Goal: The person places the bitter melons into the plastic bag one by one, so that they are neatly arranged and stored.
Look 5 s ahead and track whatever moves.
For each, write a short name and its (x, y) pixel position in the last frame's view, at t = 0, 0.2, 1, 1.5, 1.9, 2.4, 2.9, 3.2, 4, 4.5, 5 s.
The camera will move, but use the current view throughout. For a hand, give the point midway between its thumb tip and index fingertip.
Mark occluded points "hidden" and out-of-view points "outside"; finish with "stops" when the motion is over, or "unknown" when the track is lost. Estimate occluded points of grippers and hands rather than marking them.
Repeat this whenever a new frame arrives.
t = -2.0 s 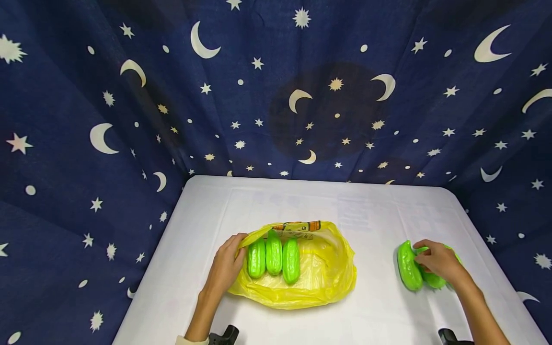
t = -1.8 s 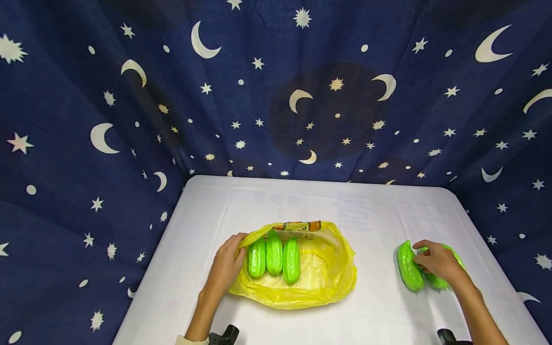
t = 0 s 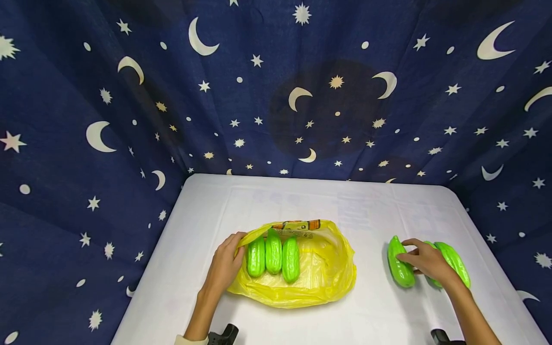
green bitter melon: (400, 263) (398, 262) (391, 254) (385, 251) (378, 249) (368, 247) (356, 246) (349, 245) (320, 245) (311, 249) (309, 253)
right hand: (403, 252) (401, 251) (395, 243) (390, 240) (383, 238) (372, 235) (360, 233) (351, 232) (321, 232) (310, 235) (308, 240)

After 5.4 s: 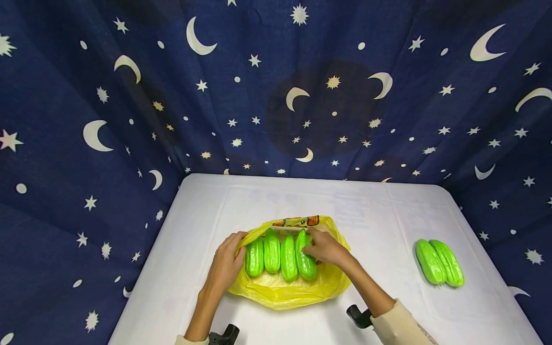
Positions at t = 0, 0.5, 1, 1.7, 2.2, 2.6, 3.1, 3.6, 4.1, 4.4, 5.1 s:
right hand: (304, 243) (307, 246) (307, 244) (310, 234) (336, 221) (374, 216) (417, 231) (438, 248) (441, 251) (440, 252) (432, 253)

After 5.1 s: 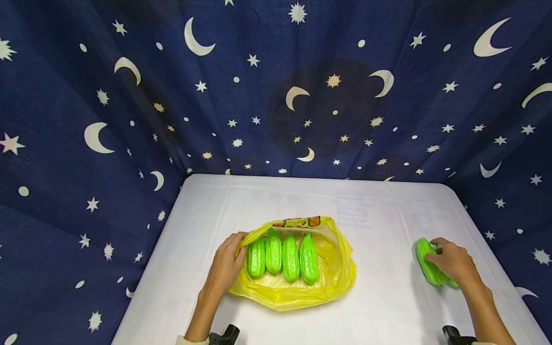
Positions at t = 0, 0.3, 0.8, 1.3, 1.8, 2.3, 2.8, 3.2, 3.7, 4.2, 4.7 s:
green bitter melon: (430, 263) (430, 263) (429, 265) (417, 262) (407, 257) (394, 250) (380, 247) (371, 245) (366, 244) (364, 239) (337, 239)
right hand: (436, 253) (434, 253) (432, 251) (422, 248) (410, 243) (397, 237) (380, 232) (371, 231) (365, 231) (363, 226) (334, 225)

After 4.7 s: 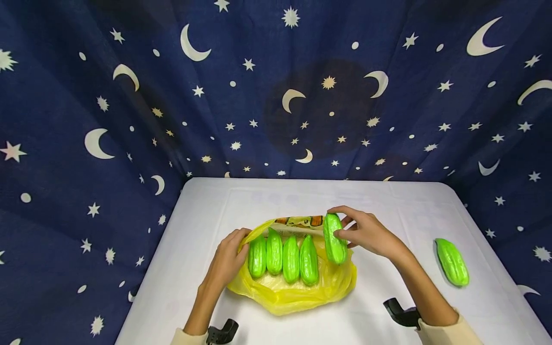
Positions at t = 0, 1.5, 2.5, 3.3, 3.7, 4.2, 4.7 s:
green bitter melon: (335, 239) (327, 257) stops
right hand: (332, 226) (322, 243) (330, 228) (442, 230) (457, 242) stops

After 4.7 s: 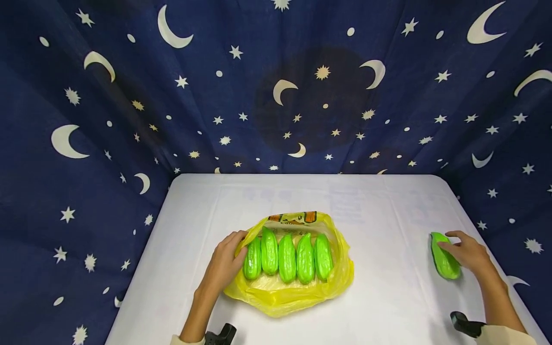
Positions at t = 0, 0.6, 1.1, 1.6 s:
green bitter melon: (445, 256) (405, 238) (367, 234) (334, 239)
right hand: (450, 240) (410, 224) (368, 216) (334, 221)

